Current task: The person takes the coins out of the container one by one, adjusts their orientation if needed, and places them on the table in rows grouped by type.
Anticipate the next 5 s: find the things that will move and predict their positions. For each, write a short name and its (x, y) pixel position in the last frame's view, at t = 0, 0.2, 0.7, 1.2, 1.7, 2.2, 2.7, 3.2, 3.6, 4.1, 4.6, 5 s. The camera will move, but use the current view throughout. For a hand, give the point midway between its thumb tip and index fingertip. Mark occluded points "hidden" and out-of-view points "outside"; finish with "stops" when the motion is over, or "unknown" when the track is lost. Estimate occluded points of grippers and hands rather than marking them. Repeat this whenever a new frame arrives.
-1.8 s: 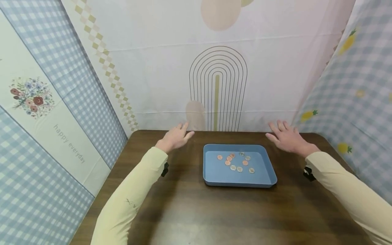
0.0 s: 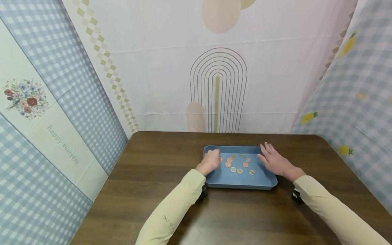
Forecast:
copper coin: (221, 159) (221, 160) (221, 162) (222, 163) (222, 165) (219, 155) (202, 151) (186, 153) (175, 155) (172, 157) (171, 157) hidden
left hand: (222, 156) (221, 159) (221, 160) (221, 163) (223, 163) (220, 153) (204, 149) (187, 151) (176, 154) (171, 156) (173, 156) (180, 149)

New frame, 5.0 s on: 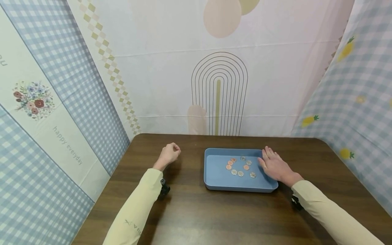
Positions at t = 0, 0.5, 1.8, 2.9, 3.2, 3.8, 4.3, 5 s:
copper coin: (228, 167) (228, 167) (228, 167) (230, 168) (230, 168) (226, 167) (223, 163) (207, 153)
left hand: (181, 151) (193, 151) (225, 167) (232, 168) (232, 168) (229, 168) (225, 162) (210, 151)

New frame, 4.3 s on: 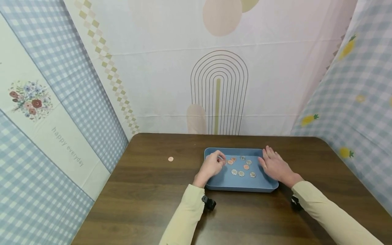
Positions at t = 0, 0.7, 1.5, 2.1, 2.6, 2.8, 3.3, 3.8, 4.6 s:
copper coin: (224, 161) (208, 152) (184, 149) (178, 155) (179, 159) stops
left hand: (226, 160) (211, 150) (187, 147) (180, 153) (180, 156) (180, 157) (179, 153) (191, 149) (213, 145)

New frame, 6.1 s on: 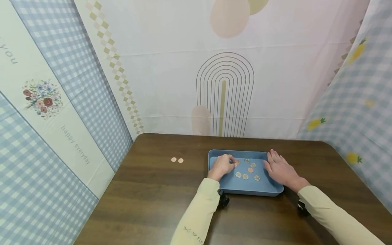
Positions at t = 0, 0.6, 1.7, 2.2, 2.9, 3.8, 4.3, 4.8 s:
copper coin: (235, 164) (235, 164) (231, 165) (222, 164) (211, 162) (196, 158) (192, 159) (191, 159)
left hand: (237, 163) (236, 165) (232, 164) (223, 162) (212, 160) (198, 156) (193, 158) (193, 158)

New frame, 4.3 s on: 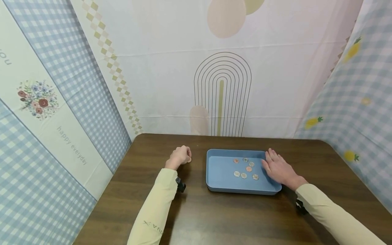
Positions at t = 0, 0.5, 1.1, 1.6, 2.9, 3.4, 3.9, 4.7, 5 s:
left hand: (190, 158) (190, 158) (190, 158) (197, 152) (224, 151) (233, 154) (239, 158) (238, 162) (236, 165)

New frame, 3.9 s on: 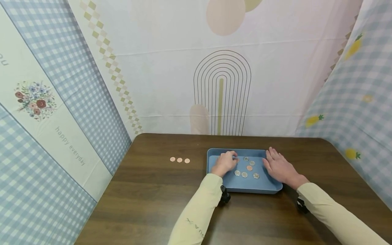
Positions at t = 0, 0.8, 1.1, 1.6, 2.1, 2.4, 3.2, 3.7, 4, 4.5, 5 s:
copper coin: (236, 161) (236, 163) (235, 165) (233, 168) (230, 165) (228, 160) (215, 153) (204, 152) (200, 155) (195, 159) (195, 160)
left hand: (239, 158) (239, 162) (237, 164) (234, 166) (232, 164) (230, 158) (217, 150) (207, 150) (201, 153) (197, 158) (196, 160)

